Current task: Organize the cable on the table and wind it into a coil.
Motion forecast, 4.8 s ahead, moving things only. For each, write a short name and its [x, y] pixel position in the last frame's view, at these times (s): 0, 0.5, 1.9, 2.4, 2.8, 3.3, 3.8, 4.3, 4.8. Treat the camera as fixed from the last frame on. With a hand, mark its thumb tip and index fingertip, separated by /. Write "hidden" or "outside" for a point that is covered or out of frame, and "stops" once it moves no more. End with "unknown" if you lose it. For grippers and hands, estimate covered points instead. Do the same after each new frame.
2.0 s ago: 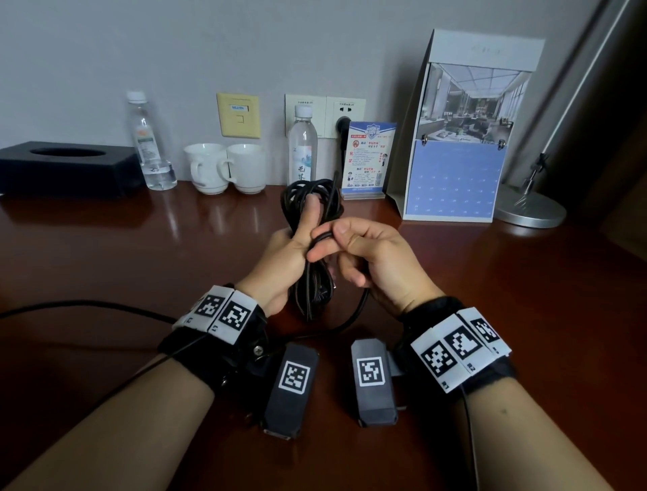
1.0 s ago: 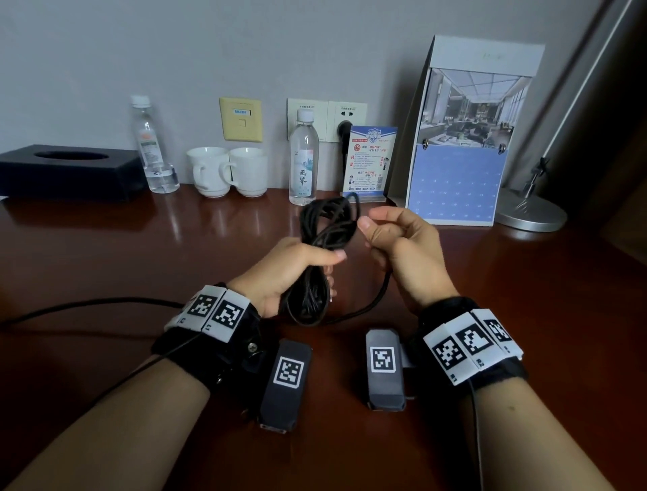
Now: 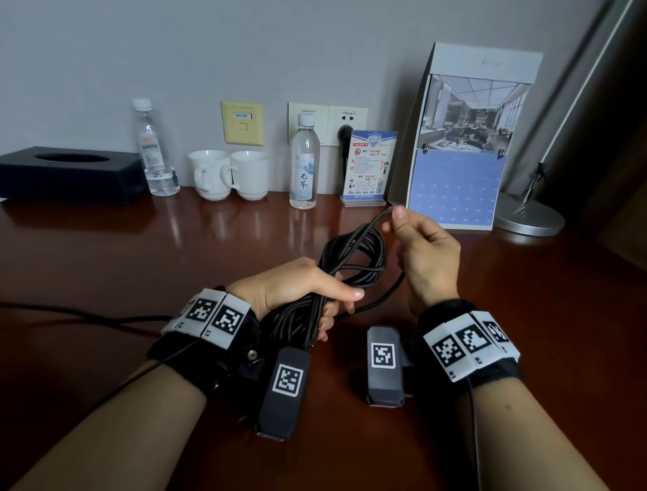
black cable: [326, 283] [328, 284] [321, 254] [302, 241] [219, 220] [257, 230] [249, 232] [237, 222] [264, 238]
left hand: [362, 300]/[353, 310] [359, 305]/[364, 302] [348, 246]/[351, 249] [320, 218]/[333, 233] [233, 196]/[237, 206] [272, 208]/[273, 217] [261, 212]/[262, 221] [250, 202]/[235, 214] [287, 217]/[271, 221]
right hand: [396, 211]/[388, 218] [377, 218]/[370, 229] [341, 252]/[332, 248] [333, 259]/[330, 264] [411, 225]/[412, 233] [344, 268]/[337, 247] [322, 276]/[319, 278] [345, 274]/[337, 275] [334, 257]/[329, 269]

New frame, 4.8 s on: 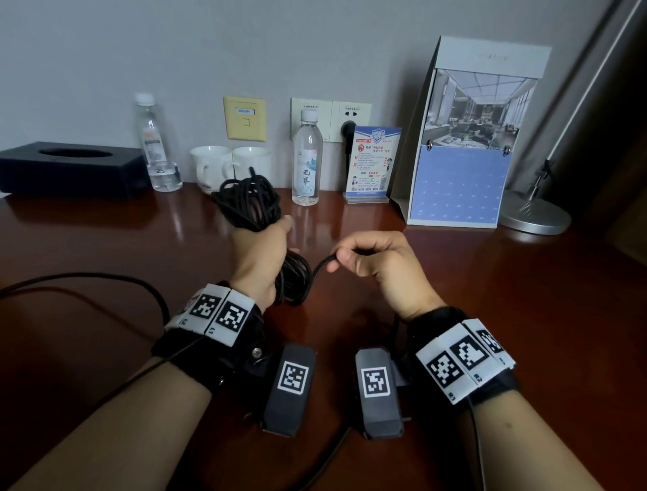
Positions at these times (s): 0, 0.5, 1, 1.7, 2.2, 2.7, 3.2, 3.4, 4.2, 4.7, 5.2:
black cable: [265, 235] [320, 258] [325, 272] [322, 278] [324, 277] [322, 276] [330, 272] [330, 268] [315, 264] [295, 243] [252, 224]
left hand: [289, 213]/[273, 217] [367, 237]/[358, 252] [354, 285]/[353, 285] [353, 300]/[364, 293] [351, 301]/[363, 295] [349, 298]/[362, 292] [363, 294]/[377, 287] [364, 282]/[376, 276] [346, 272]/[354, 268] [321, 227]/[336, 237] [276, 203]/[274, 213]
right hand: [336, 254]/[330, 266] [341, 229]/[363, 236] [365, 214]/[378, 216] [381, 206]/[376, 203] [386, 204]/[372, 217] [385, 209]/[375, 228] [379, 221]/[367, 215] [370, 236]/[361, 224] [345, 272]/[322, 257] [332, 254]/[331, 263] [350, 245]/[355, 261]

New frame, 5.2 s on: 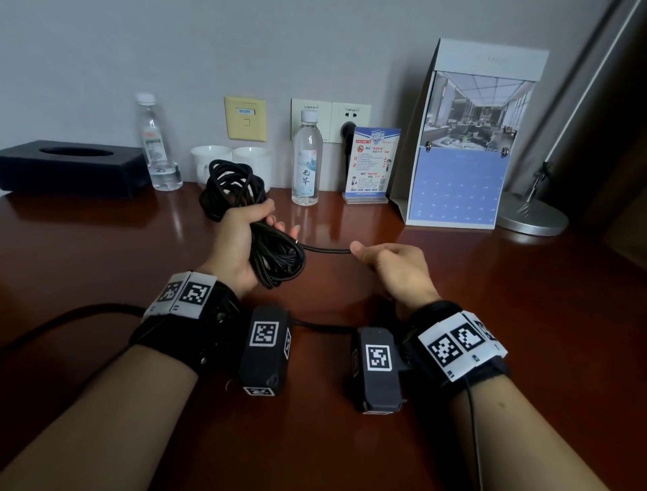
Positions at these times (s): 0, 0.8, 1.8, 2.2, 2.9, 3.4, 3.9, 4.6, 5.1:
black cable: [253, 223] [264, 228] [243, 222] [268, 223] [317, 261] [312, 265] [283, 235] [287, 235] [264, 228]
left hand: [276, 203]/[274, 213] [284, 207]/[285, 211] [264, 209]/[265, 215] [300, 207]/[292, 213] [352, 241]/[360, 269] [336, 285]/[339, 272] [305, 241]/[301, 240] [316, 234]/[317, 228] [288, 217]/[289, 211]
right hand: [349, 244]/[354, 260] [334, 261]/[326, 271] [318, 297]/[326, 295] [318, 278]/[331, 282] [334, 250]/[338, 252] [341, 243]/[344, 223] [349, 243]/[342, 226] [372, 237]/[368, 229] [384, 220]/[371, 239]

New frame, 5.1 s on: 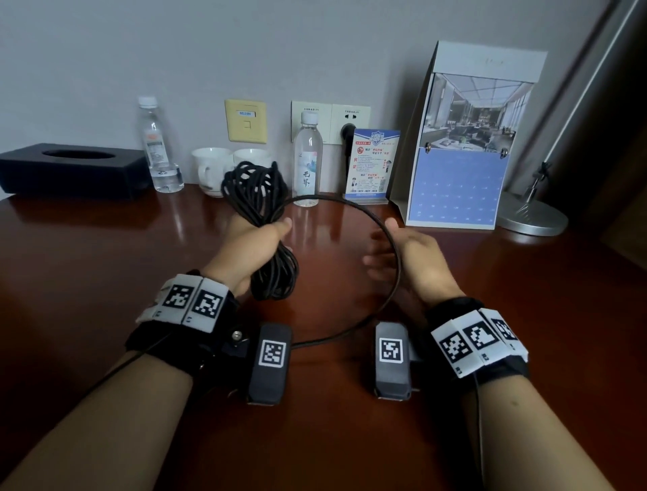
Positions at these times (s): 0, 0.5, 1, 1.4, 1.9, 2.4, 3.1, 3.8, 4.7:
black cable: [265, 229] [291, 260] [313, 269] [317, 252] [320, 252] [255, 211] [269, 220] [293, 235] [311, 251]
left hand: [289, 218]/[290, 212] [321, 259]/[309, 257] [340, 292]/[346, 286] [351, 249]/[349, 249] [349, 253]/[351, 249] [277, 191]/[268, 196] [295, 214]/[292, 209] [323, 244]/[320, 224] [320, 267]/[312, 248]
right hand: [383, 221]/[371, 240] [374, 215]/[354, 214] [381, 229]/[380, 239] [359, 243]/[350, 220] [339, 250]/[326, 236] [320, 279]/[300, 272] [337, 252]/[331, 237] [339, 240]/[337, 245] [324, 249]/[329, 253]

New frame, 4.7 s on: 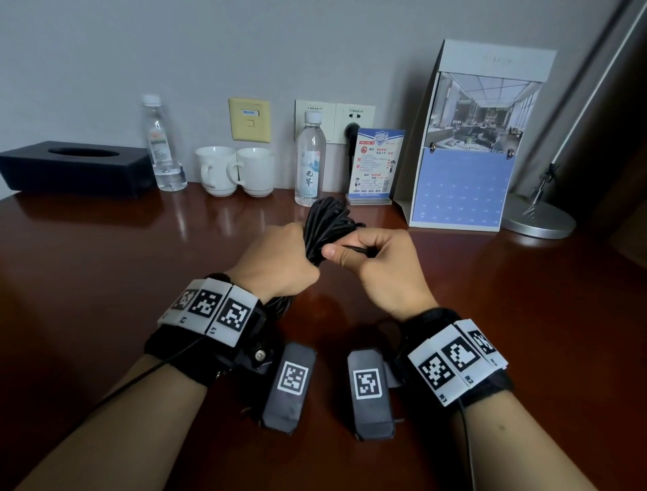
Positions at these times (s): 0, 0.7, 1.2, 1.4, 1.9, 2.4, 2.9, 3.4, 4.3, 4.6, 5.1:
black cable: [311, 251] [310, 271] [310, 270] [314, 270] [326, 262] [326, 237] [325, 235] [325, 235] [326, 235] [330, 242] [320, 228]
left hand: [321, 267]/[313, 248] [310, 273]/[319, 269] [306, 276]/[314, 266] [307, 281]/[314, 270] [332, 291]/[329, 264] [337, 264]/[321, 214] [337, 265]/[319, 212] [338, 265]/[320, 214] [341, 266]/[330, 227] [339, 278]/[333, 241] [329, 252]/[323, 238]
right hand: [325, 249]/[329, 254] [320, 252]/[319, 244] [333, 242]/[319, 234] [331, 239]/[331, 228] [365, 237]/[359, 233] [365, 262]/[357, 269] [364, 264]/[340, 256] [364, 265]/[351, 262] [364, 268]/[351, 267] [363, 268]/[341, 265] [351, 247]/[337, 252]

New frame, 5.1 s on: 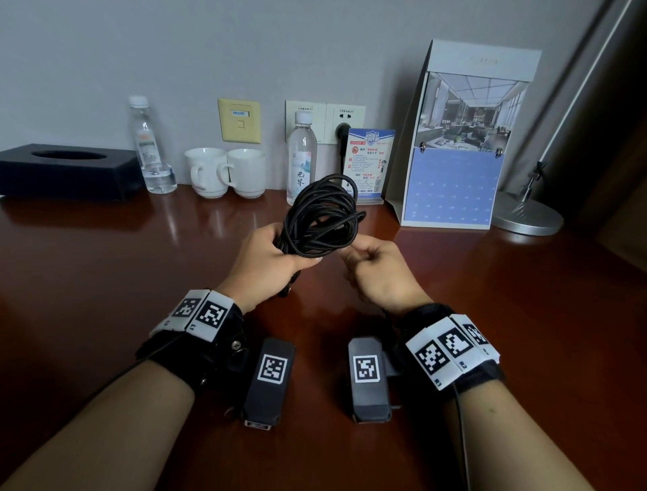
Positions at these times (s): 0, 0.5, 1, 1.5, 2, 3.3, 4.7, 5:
black cable: [311, 229] [306, 216] [323, 227] [328, 234] [322, 237] [317, 234] stops
left hand: [320, 253]/[315, 238] [312, 236]/[296, 248] [345, 277]/[307, 223] [323, 226]/[324, 226] [313, 215]/[338, 258] [324, 239]/[299, 240] [337, 246]/[347, 265] [331, 245]/[342, 267]
right hand: [343, 247]/[329, 253] [328, 253]/[319, 243] [327, 246]/[324, 262] [340, 245]/[342, 267] [339, 245]/[341, 271] [324, 234]/[335, 261] [335, 244]/[328, 273] [330, 247]/[331, 273]

